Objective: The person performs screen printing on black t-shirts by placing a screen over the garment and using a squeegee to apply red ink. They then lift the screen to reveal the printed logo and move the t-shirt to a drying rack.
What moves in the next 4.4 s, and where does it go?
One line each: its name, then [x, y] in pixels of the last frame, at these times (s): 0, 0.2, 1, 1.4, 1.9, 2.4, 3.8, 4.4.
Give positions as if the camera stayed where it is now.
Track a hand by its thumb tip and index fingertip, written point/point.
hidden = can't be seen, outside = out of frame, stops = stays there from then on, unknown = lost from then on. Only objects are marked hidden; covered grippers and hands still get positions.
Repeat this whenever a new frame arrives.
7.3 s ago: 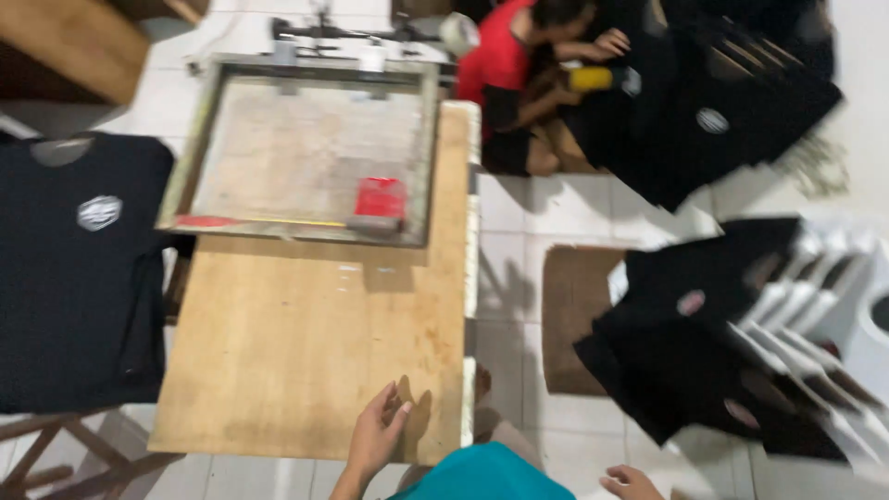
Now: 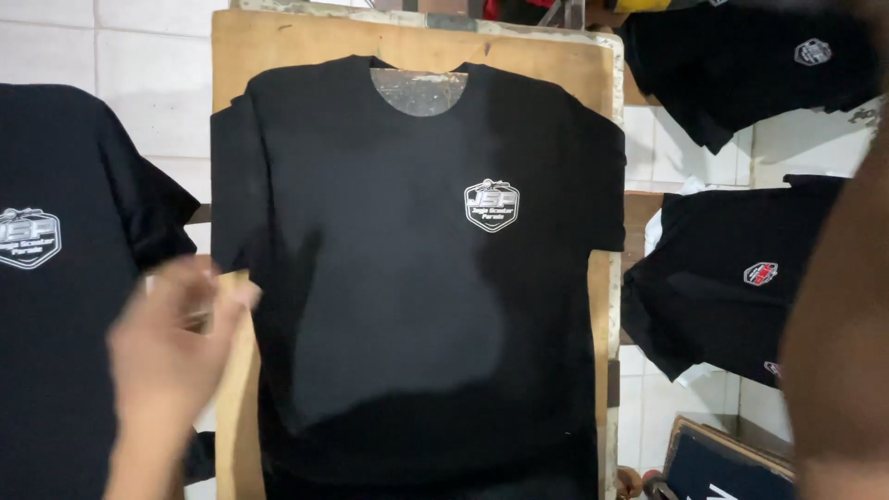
wooden screen printing frame: hidden [302, 89] [345, 128] [349, 136] [348, 143] [350, 148] stops
small squeegee: hidden [649, 89] [507, 255] stops
black logo t-shirt on a board: [420, 285] [420, 285] [411, 307] [414, 311] [414, 315] [413, 321] [410, 332] [408, 329]
left hand: [257, 302]/[214, 314] [93, 238]/[100, 182] [231, 245]/[230, 278] [234, 246]/[225, 294] [231, 250]/[226, 289] [226, 252]/[218, 286] [228, 255]/[219, 290] [283, 338]/[246, 342]

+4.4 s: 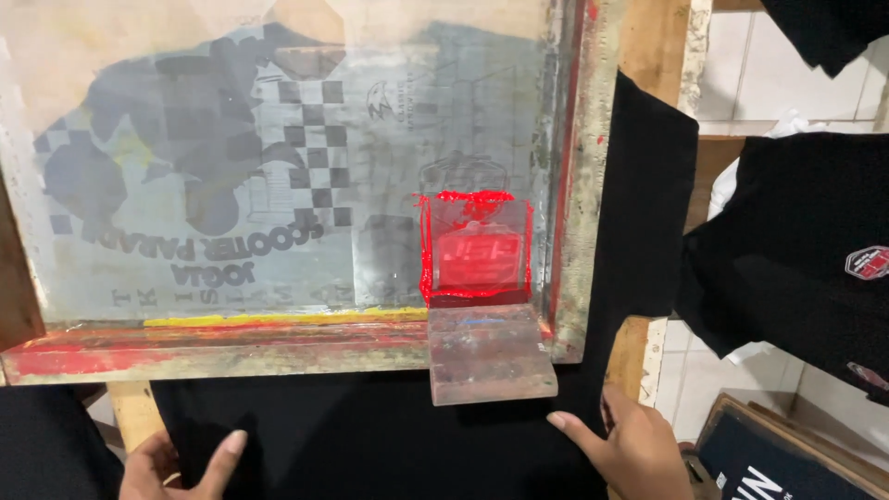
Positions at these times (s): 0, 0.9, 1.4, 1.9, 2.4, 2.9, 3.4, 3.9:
left hand: [229, 429]/[189, 431] [254, 438]/[208, 434] [251, 437]/[200, 429] [252, 440]/[195, 451] [252, 440]/[196, 446] [254, 441]/[204, 449] [253, 441]/[180, 435] [255, 438]/[208, 423]

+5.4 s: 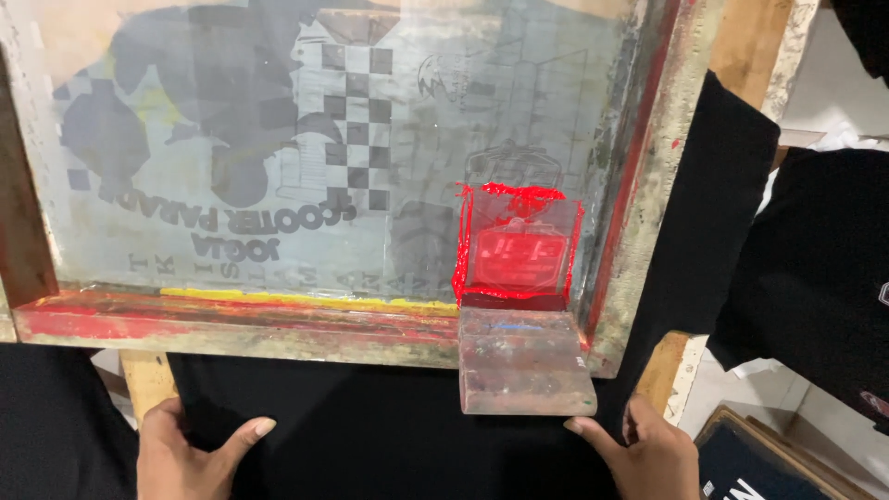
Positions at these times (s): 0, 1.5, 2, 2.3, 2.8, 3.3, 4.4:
left hand: [264, 420]/[188, 411] [138, 327]/[130, 341] [135, 326]/[131, 349] [133, 327]/[129, 342] [139, 323]/[136, 321] [139, 325]/[121, 303] [141, 326]/[121, 301]
right hand: [572, 423]/[636, 445] [579, 415]/[639, 441] [599, 412]/[643, 438] [721, 140]/[747, 82] [698, 97]/[759, 10] [711, 79]/[762, 19] [707, 87]/[736, 38]

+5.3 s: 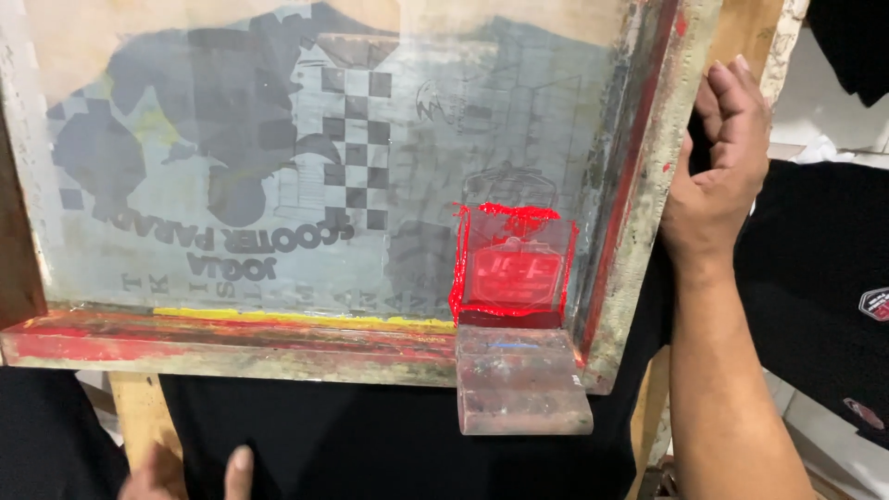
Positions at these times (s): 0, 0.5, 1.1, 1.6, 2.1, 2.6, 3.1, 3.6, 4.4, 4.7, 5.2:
wooden screen printing frame: [320, 167] [320, 167] [320, 167] [313, 169] [301, 174] [300, 178] [290, 185] [280, 192] [277, 205] [284, 203] [273, 225]
small squeegee: [521, 378] [521, 378] [521, 378] [521, 378] [515, 352] [521, 340] [511, 354] [515, 348] [521, 312] [509, 357] [522, 370]
right hand: [679, 121]/[714, 71] [664, 119]/[695, 68] [678, 120]/[711, 73] [705, 136]/[738, 82] [536, 407]/[510, 353] [536, 376]/[523, 346] [544, 395]/[514, 354] [551, 391]/[518, 343] [546, 344]/[525, 322] [539, 403]/[509, 365] [622, 454]/[661, 412]

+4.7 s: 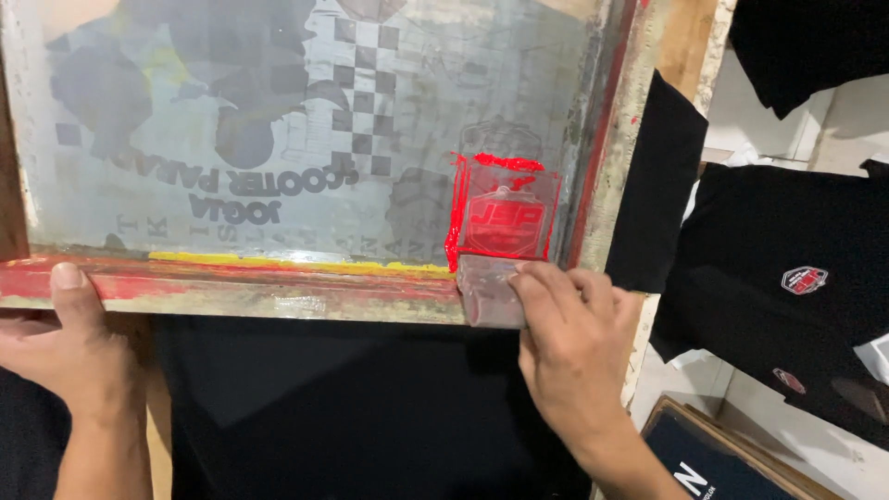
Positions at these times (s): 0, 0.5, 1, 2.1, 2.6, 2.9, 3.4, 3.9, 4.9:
wooden screen printing frame: [308, 128] [304, 140] [278, 182] [558, 319] stops
black logo t-shirt on a board: [389, 344] [389, 344] [384, 341] outside outside outside outside outside outside
left hand: [61, 266]/[56, 276] outside/[41, 260] outside/[15, 266] unknown
right hand: [539, 318]/[514, 280] [607, 370]/[637, 338] [561, 339]/[579, 368] outside outside outside outside outside unknown

